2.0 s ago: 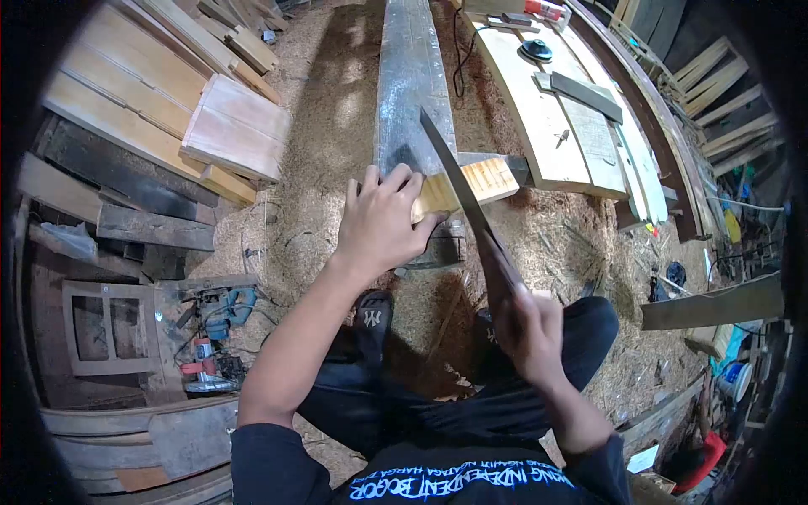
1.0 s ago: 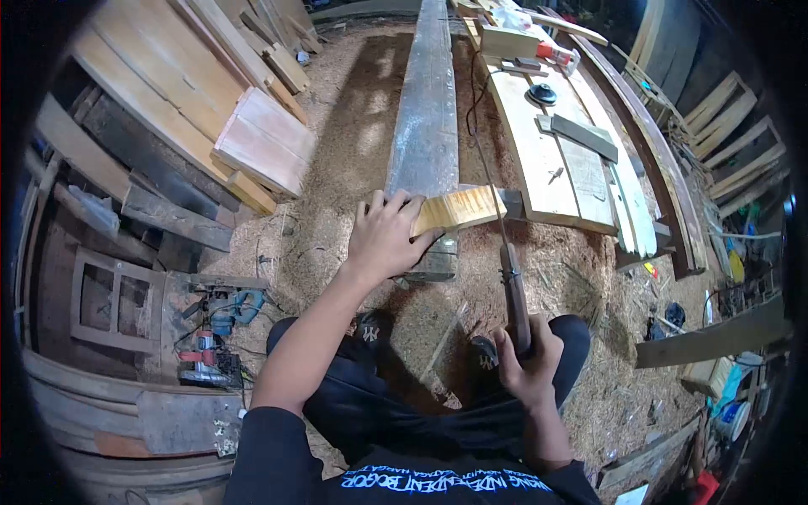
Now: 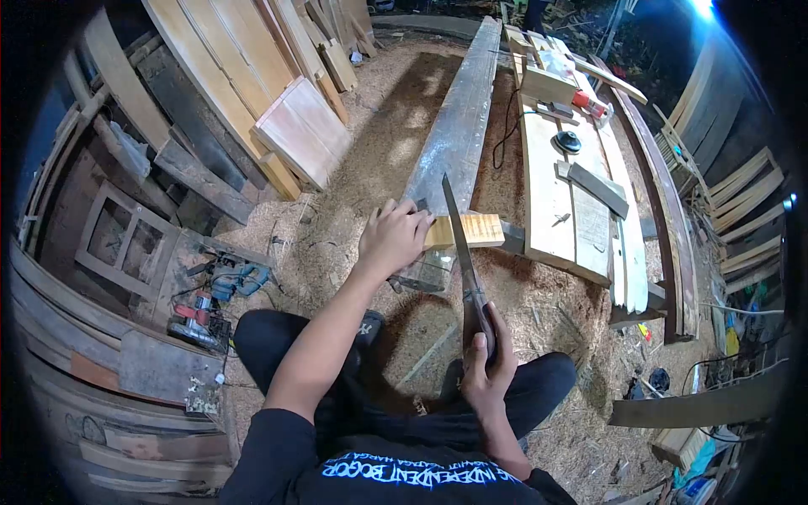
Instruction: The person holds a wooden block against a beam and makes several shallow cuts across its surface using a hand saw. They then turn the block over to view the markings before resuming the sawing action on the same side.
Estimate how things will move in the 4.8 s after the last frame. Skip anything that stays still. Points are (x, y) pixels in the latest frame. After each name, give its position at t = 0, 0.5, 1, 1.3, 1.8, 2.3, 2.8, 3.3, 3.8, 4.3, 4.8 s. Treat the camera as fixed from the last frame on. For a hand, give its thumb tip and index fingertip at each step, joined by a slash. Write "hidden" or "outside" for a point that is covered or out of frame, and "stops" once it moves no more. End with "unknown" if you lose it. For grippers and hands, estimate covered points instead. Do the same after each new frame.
hand saw with dark wooden handle: (467, 270) (466, 265) (469, 267) (466, 269) (466, 272) (471, 288) (468, 259) (464, 234) (463, 231) (464, 239) (468, 262)
left hand: (428, 215)/(423, 218) (436, 227)/(424, 214) (433, 249)/(430, 214) (431, 248)/(426, 212) (437, 244)/(427, 213) stops
right hand: (481, 330)/(492, 301) (485, 334)/(498, 306) (479, 343)/(493, 318) (478, 347)/(489, 320) (489, 346)/(493, 317) (490, 363)/(494, 335) (490, 322)/(492, 297) (488, 298)/(491, 271) (486, 286)/(487, 265) (484, 302)/(488, 278) (493, 327)/(496, 302)

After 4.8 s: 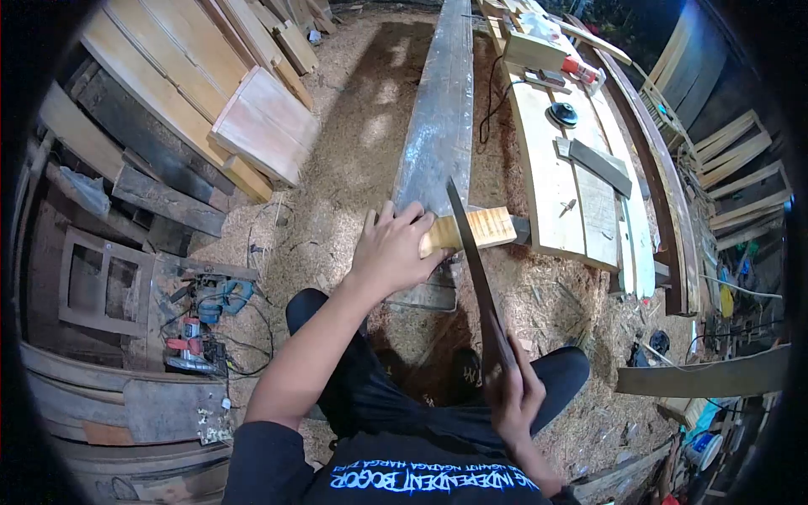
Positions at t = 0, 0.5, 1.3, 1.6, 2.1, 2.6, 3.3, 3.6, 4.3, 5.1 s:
hand saw with dark wooden handle: (481, 285) (491, 312) (482, 281) (479, 257) (477, 263) (489, 291) (488, 289) (493, 307) (478, 249) (490, 298)
right hand: (516, 360)/(515, 326) (523, 384)/(521, 352) (512, 355)/(512, 323) (509, 329)/(507, 300) (504, 331)/(501, 307) (520, 357)/(514, 330) (519, 356)/(514, 326) (526, 374)/(522, 344) (505, 321)/(505, 290) (516, 363)/(515, 332)

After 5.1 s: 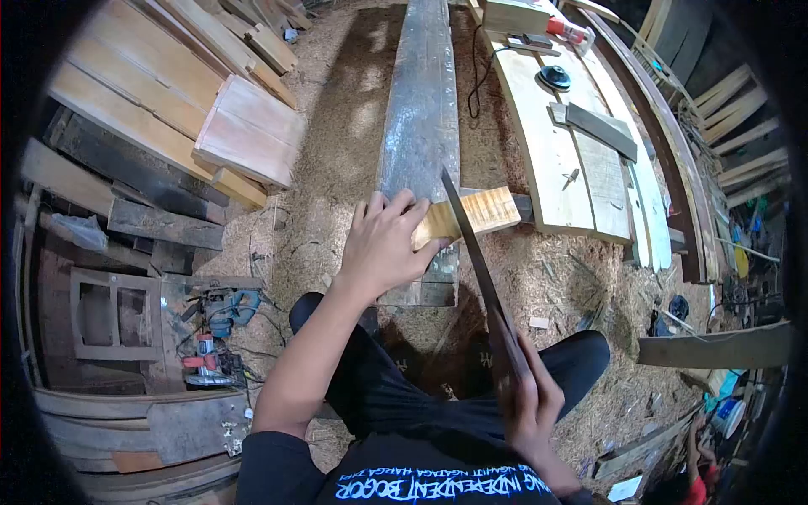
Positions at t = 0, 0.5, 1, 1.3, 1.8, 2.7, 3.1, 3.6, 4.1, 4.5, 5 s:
hand saw with dark wooden handle: (490, 293) (476, 253) (470, 241) (493, 306) (490, 291) (488, 294) (492, 312) (489, 302) (482, 273) (489, 302) (493, 296)
right hand: (523, 363)/(521, 327) (515, 331)/(510, 300) (509, 320)/(505, 286) (531, 383)/(524, 348) (524, 359)/(523, 324) (516, 371)/(519, 332) (520, 391)/(515, 357) (519, 378)/(519, 337) (511, 348)/(512, 313) (520, 376)/(518, 339) (517, 371)/(524, 335)

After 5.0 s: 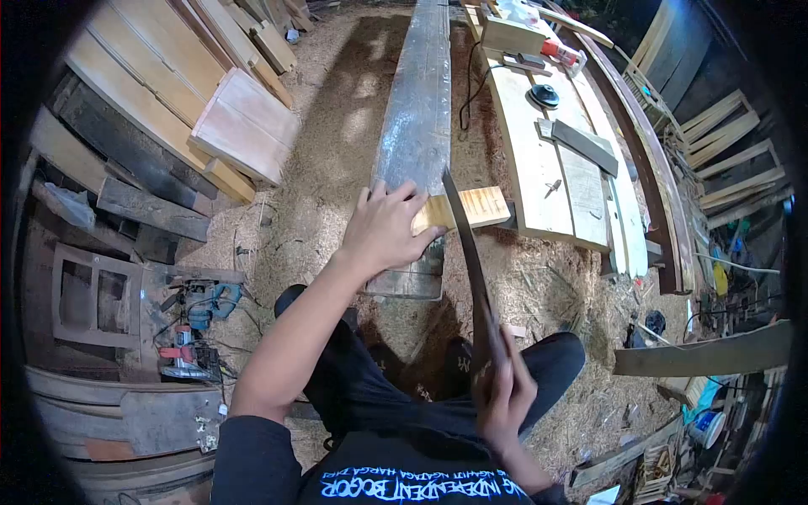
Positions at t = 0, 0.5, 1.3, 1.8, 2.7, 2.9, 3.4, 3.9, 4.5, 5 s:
hand saw with dark wooden handle: (478, 287) (539, 253) (549, 192) (529, 192) (519, 186) (514, 189) (513, 192) (511, 196) (514, 193) (481, 260)
small light wooden block: (437, 212) (440, 209) (453, 222) (453, 226) (455, 224) (453, 221) (453, 221) (449, 224) (425, 228) (425, 227)
left hand: (435, 230)/(419, 194) (438, 226)/(419, 189) (445, 245)/(445, 197) (410, 197)/(391, 192) (402, 175)/(385, 194) (418, 184)/(403, 184) (415, 194)/(402, 191) (407, 197)/(395, 194) (418, 245)/(413, 206) (414, 247)/(420, 227)
right hand: (501, 357)/(507, 325) (553, 381)/(555, 323) (523, 213)/(537, 197) (520, 234)/(530, 215) (520, 234)/(528, 216) (518, 233)/(525, 215) (512, 235)/(524, 212) (506, 235)/(517, 212) (519, 234)/(536, 207) (520, 340)/(522, 301)

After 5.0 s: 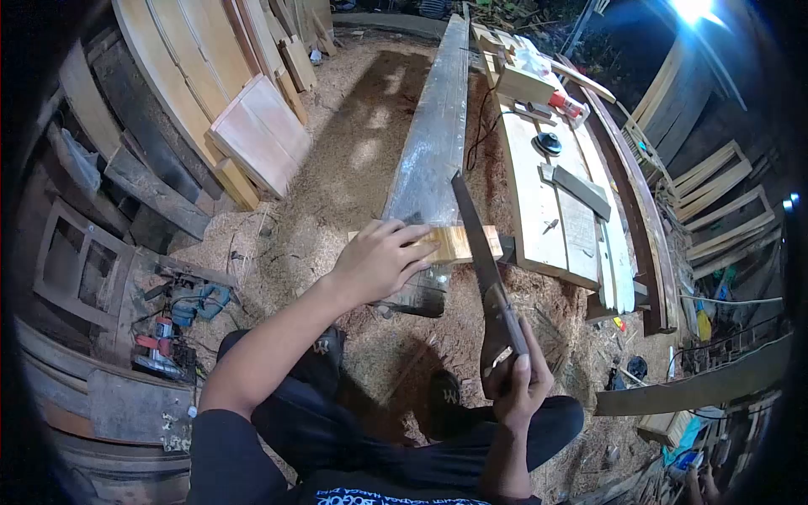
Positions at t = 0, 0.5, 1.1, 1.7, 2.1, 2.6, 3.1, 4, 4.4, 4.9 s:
hand saw with dark wooden handle: (489, 275) (471, 281) (467, 282) (462, 265) (464, 270) (463, 262) (467, 278) (462, 257) (465, 255) (472, 277)
small light wooden block: (437, 244) (438, 242) (437, 243) (438, 240) (438, 240) (436, 238) (439, 237) (442, 237) (443, 241) (445, 229)
left hand: (425, 262)/(433, 244) (417, 263)/(432, 243) (413, 268)/(431, 246) (417, 261)/(427, 247) (418, 262)/(427, 249) (416, 260)/(429, 247) (417, 256)/(429, 242) (424, 255)/(433, 242) (421, 260)/(432, 247) (426, 247)/(443, 231)
right hand: (523, 350)/(523, 317) (506, 361)/(505, 330) (492, 355)/(495, 326) (483, 340)/(490, 309) (477, 351)/(491, 320) (483, 336)/(482, 314) (488, 353)/(487, 328) (474, 335)/(482, 304) (479, 329)/(484, 300) (499, 348)/(496, 320)

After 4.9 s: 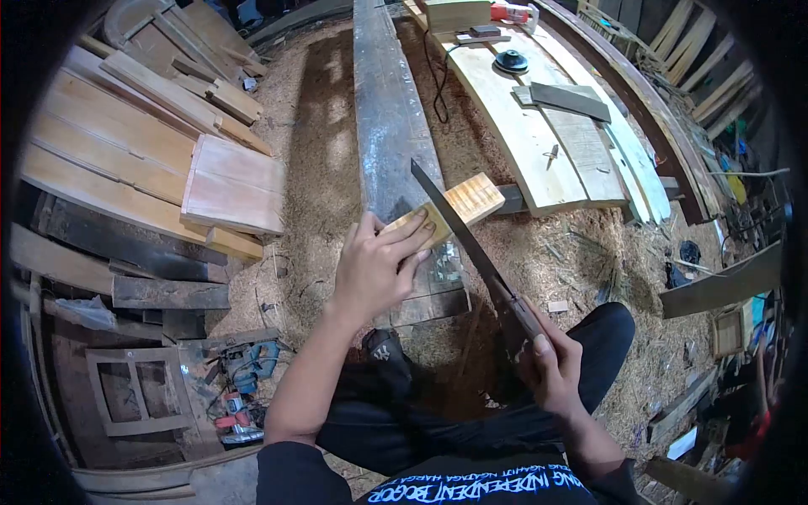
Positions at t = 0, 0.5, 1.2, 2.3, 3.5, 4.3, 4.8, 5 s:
hand saw with dark wooden handle: (482, 265) (464, 243) (483, 276) (483, 269) (468, 237) (489, 280) (480, 254) (487, 265)
left hand: (421, 252)/(431, 226) (421, 247)/(425, 221) (425, 244)/(426, 218) (425, 240)/(422, 214) (424, 239)/(424, 211) (430, 236)/(427, 212) (427, 237)/(431, 208) (427, 235)/(428, 205)
right hand: (536, 336)/(525, 300) (513, 314)/(506, 275) (527, 358)/(525, 317) (525, 350)/(521, 308) (509, 307)/(504, 270) (530, 352)/(523, 317) (525, 327)/(520, 291) (528, 344)/(524, 305)

